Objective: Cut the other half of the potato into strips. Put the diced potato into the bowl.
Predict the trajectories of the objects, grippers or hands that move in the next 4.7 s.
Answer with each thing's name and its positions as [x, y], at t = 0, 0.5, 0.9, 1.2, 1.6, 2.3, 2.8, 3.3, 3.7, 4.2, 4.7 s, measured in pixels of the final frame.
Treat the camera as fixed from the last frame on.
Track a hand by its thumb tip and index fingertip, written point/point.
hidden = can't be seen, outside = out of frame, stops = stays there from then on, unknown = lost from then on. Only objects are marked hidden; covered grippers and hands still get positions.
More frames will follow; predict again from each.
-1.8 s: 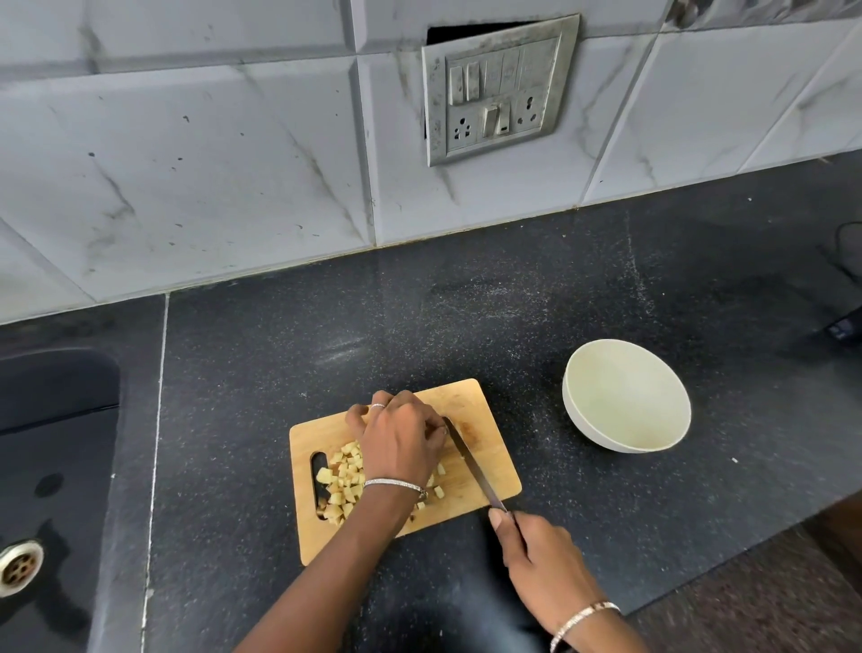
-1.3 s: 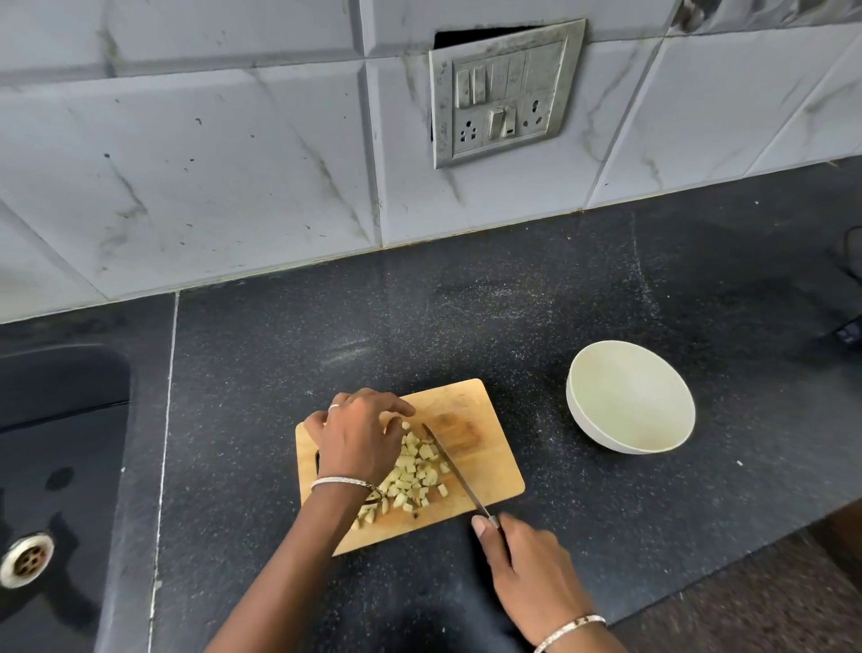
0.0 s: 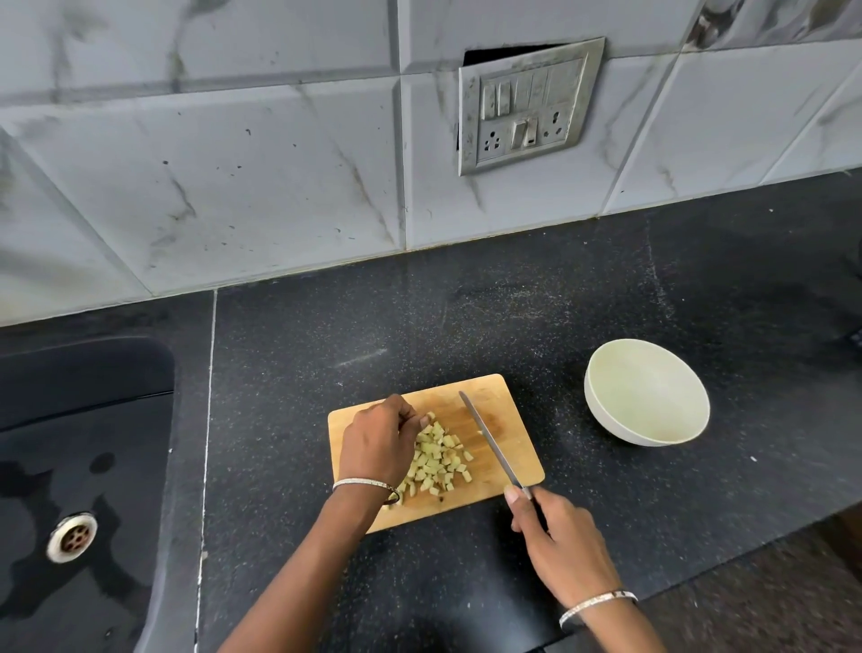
black-handled kitchen knife: [508, 469] [493, 459] [563, 438] [557, 427] [549, 419] stops
handful of diced potato: [436, 459] [436, 459] [436, 459] [436, 459] [436, 459] [445, 434] [445, 437] [436, 443] [432, 446] [422, 447] [418, 443]
left hand: [426, 412]/[414, 422] [470, 420]/[471, 421] [441, 418]/[444, 414] [414, 434]/[426, 410] [414, 487]/[373, 424] [437, 452]/[432, 428] [434, 436]/[425, 423] [405, 432]/[415, 421] [415, 460]/[409, 433] [394, 490]/[366, 428] [417, 488]/[389, 428]
right hand: [514, 485]/[516, 521] [496, 476]/[503, 528] [566, 452]/[572, 478] [557, 455]/[573, 447] [475, 453]/[483, 418] [468, 426]/[464, 417] [453, 432]/[450, 413] [462, 414]/[452, 417] [460, 440]/[449, 423] [453, 483]/[471, 408] [433, 501]/[438, 412]

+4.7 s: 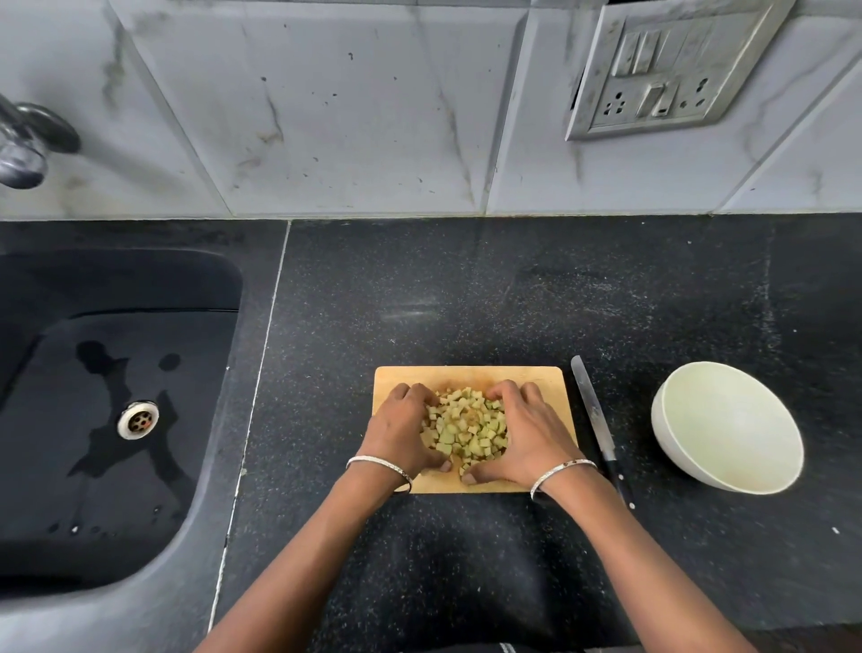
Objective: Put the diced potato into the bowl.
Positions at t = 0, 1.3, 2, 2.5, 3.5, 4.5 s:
handful of diced potato: [466, 425] [498, 408] [681, 390] [708, 430] [694, 431] [694, 431]
left hand: [450, 464]/[434, 397] [489, 448]/[484, 396] [653, 426]/[653, 381] [701, 429]/[713, 385] [403, 406]/[407, 387] [397, 434]/[396, 422]
right hand: [465, 481]/[487, 394] [494, 445]/[496, 401] [657, 433]/[653, 395] [723, 451]/[713, 416] [588, 405]/[577, 403] [494, 394]/[485, 390]

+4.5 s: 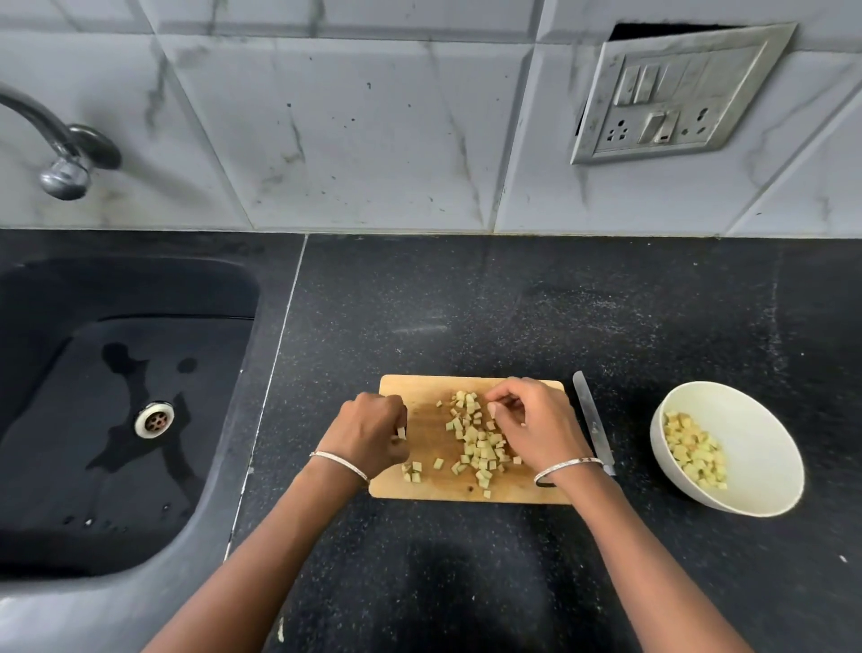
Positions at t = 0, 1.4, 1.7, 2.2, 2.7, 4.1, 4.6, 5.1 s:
left hand: [399, 440]/[398, 428] [369, 405]/[384, 398] [355, 401]/[372, 393] [398, 445]/[399, 432] [380, 425]/[388, 427] [450, 434]/[450, 427] [461, 487]/[436, 391] [471, 467]/[466, 408]
right hand: [494, 404]/[485, 400] [395, 437]/[397, 428] [386, 435]/[385, 417] [469, 427]/[462, 424] [461, 405]/[463, 391] [478, 440]/[486, 427] [483, 500]/[516, 401] [472, 479]/[481, 399]

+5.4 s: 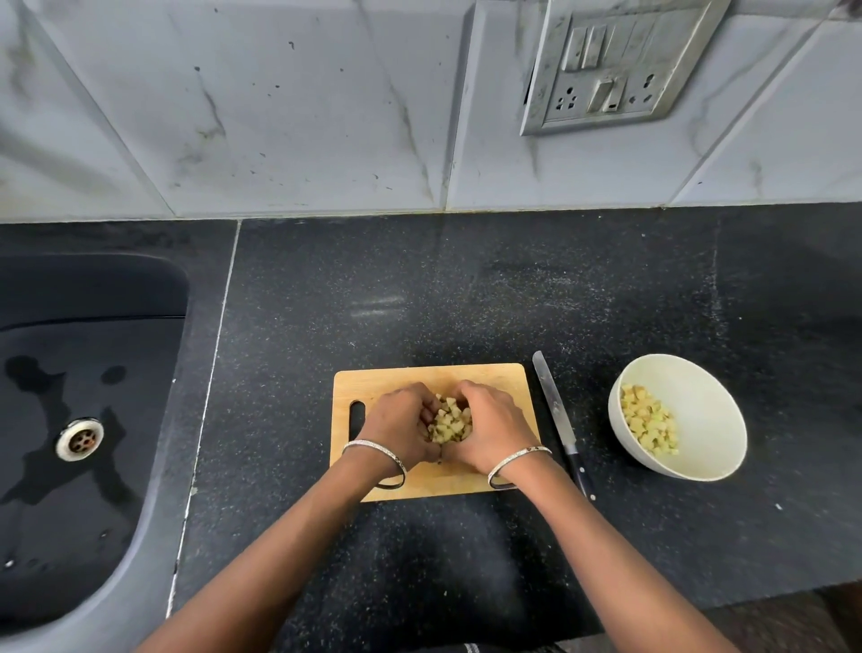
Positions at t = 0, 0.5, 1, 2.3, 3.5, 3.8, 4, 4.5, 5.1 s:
handful of diced potato: [450, 419] [493, 403] [677, 394] [654, 428] stops
left hand: [442, 457]/[438, 410] [474, 442]/[474, 400] [644, 421]/[648, 390] [361, 545]/[350, 527] [375, 410]/[378, 403] [376, 408]/[380, 410] [380, 405]/[367, 400] [439, 425]/[441, 428] [444, 453]/[443, 425]
right hand: [430, 449]/[448, 396] [477, 444]/[478, 412] [657, 432]/[653, 407] [474, 456]/[465, 450] [412, 428]/[423, 390] [444, 447]/[438, 434] [470, 438]/[473, 413] [445, 466]/[459, 413] [439, 464]/[450, 414]

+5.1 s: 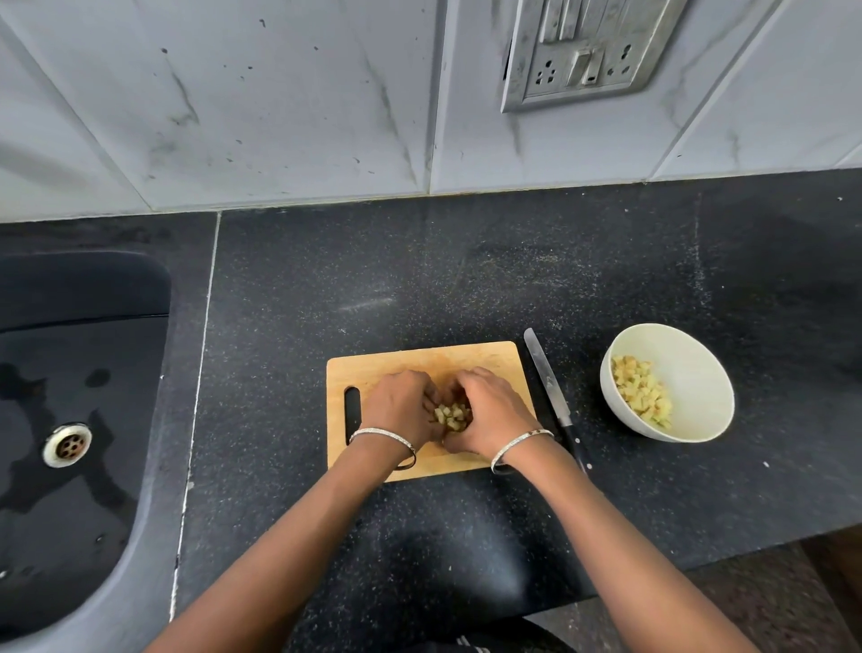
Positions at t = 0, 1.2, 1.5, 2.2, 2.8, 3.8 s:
small handful of diced potato: [453, 415] [643, 377] [636, 375] hidden hidden hidden
left hand: [441, 432]/[439, 406] [621, 391]/[635, 374] [616, 349]/[629, 342] [420, 419]/[430, 411] [413, 421]/[417, 416] [489, 422]/[492, 416]
right hand: [437, 444]/[445, 394] [646, 401]/[645, 380] [663, 395]/[648, 382] [446, 433]/[442, 395] [483, 469]/[468, 451] [671, 391]/[651, 379]

